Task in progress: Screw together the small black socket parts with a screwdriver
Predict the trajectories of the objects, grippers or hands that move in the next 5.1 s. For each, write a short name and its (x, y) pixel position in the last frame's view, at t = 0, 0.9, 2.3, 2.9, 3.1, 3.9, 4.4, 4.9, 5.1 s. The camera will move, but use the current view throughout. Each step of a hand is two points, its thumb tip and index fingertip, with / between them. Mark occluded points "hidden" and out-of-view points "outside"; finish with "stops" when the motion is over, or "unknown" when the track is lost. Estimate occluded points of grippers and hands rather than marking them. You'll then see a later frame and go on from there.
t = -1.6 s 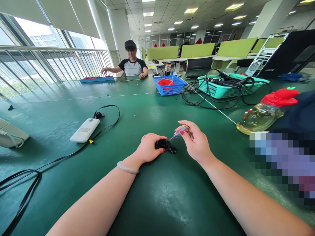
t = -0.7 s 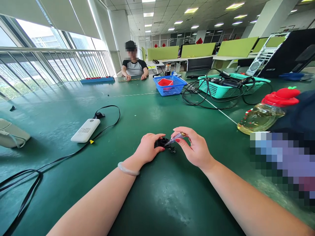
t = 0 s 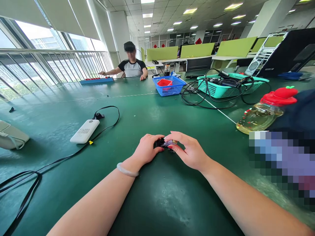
clear-handled tester screwdriver: (169, 143) (178, 130) (183, 144) (183, 147) (182, 147) (185, 143) stops
black socket housing: (159, 142) (160, 140) (160, 144) (162, 147) (162, 146) (165, 145) (133, 163) (82, 155) (82, 155)
left hand: (163, 147)/(166, 139) (158, 139)/(163, 129) (166, 148)/(162, 132) (169, 150)/(164, 133) (169, 151)/(163, 134) (174, 154)/(175, 151) (136, 168)/(141, 161) (87, 154)/(91, 151) (77, 150)/(82, 147)
right hand: (170, 143)/(163, 141) (190, 126)/(187, 118) (180, 128)/(179, 126) (180, 129)/(177, 127) (179, 129)/(177, 126) (183, 128)/(181, 125) stops

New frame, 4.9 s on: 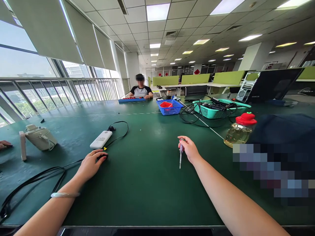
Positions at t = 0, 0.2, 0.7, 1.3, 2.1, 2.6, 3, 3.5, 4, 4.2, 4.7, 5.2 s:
clear-handled tester screwdriver: (181, 153) (181, 153) (180, 154) (180, 154) (180, 154) (179, 155) (179, 154) (179, 153) (177, 142) (178, 142) (178, 141) (178, 140)
black socket housing: (100, 156) (100, 156) (102, 158) (100, 159) (89, 164) (103, 156) (101, 157) (107, 156) (166, 154) stops
left hand: (105, 156)/(107, 155) (98, 152)/(100, 151) (100, 153)/(100, 153) (99, 157)/(100, 153) (92, 164)/(93, 160) (105, 158)/(105, 152) (104, 158)/(104, 152) (110, 158)/(110, 153) (166, 156)/(168, 151) (166, 157)/(167, 146) (166, 158)/(166, 151) (167, 157)/(167, 151)
right hand: (179, 140)/(178, 138) (178, 140)/(177, 138) (177, 141)/(176, 139) (177, 140)/(176, 138) (177, 140)/(176, 139) (177, 141)/(175, 139) (176, 141)/(174, 139) (177, 138)/(176, 136) (173, 141)/(172, 135) (178, 137)/(178, 131) (181, 136)/(181, 129) (179, 134)/(180, 128)

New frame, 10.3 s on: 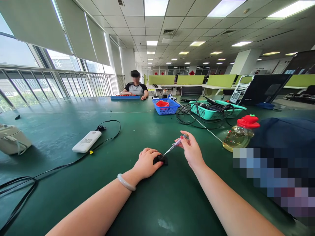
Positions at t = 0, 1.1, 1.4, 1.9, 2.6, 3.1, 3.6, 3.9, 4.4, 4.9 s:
clear-handled tester screwdriver: (176, 144) (176, 145) (176, 145) (174, 146) (174, 148) (173, 150) (172, 150) (177, 150) (170, 150) (174, 146)
right hand: (180, 134)/(180, 132) (178, 137)/(180, 132) (177, 137)/(180, 133) (175, 138)/(177, 133) (176, 138)/(178, 139) (177, 143)/(177, 138) (177, 143)/(177, 139) (179, 138)/(180, 135) (169, 146)/(169, 139) (177, 141)/(176, 135)

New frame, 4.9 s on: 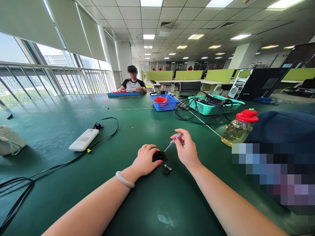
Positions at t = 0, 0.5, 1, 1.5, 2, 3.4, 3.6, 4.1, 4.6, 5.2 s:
clear-handled tester screwdriver: (173, 142) (176, 145) (163, 150) (167, 146) (168, 143) (180, 140) (181, 139) (179, 141) (178, 143) (176, 144)
black socket housing: (158, 156) (159, 157) (158, 157) (159, 157) (161, 152) (162, 162) (164, 163) (117, 166) (68, 170) (73, 159)
black socket insert with metal terminals: (167, 170) (167, 170) (167, 170) (167, 170) (167, 170) (164, 167) (151, 167) (116, 166) (82, 165) (82, 167)
left hand: (161, 161)/(160, 152) (162, 163)/(160, 153) (162, 163)/(161, 153) (162, 163)/(161, 155) (161, 155)/(163, 147) (171, 170)/(168, 152) (170, 168)/(169, 162) (130, 171)/(132, 172) (70, 174)/(77, 161) (71, 161)/(76, 152)
right hand: (175, 137)/(174, 132) (179, 138)/(179, 130) (163, 150)/(156, 144) (169, 143)/(164, 136) (168, 143)/(165, 135) (185, 133)/(186, 125) (186, 132)/(187, 125) (183, 133)/(183, 125) (180, 134)/(180, 126) (178, 135)/(178, 127)

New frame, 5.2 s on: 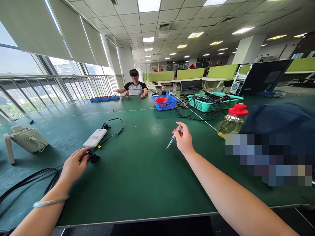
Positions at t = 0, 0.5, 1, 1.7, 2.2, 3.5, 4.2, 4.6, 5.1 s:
black socket housing: (89, 153) (90, 156) (88, 155) (91, 156) (90, 157) hidden (81, 160) (93, 156) (94, 156)
left hand: (87, 154)/(90, 148) (88, 155)/(92, 151) (88, 151)/(89, 152) (91, 152)/(91, 153) (92, 154)/(88, 154) unknown

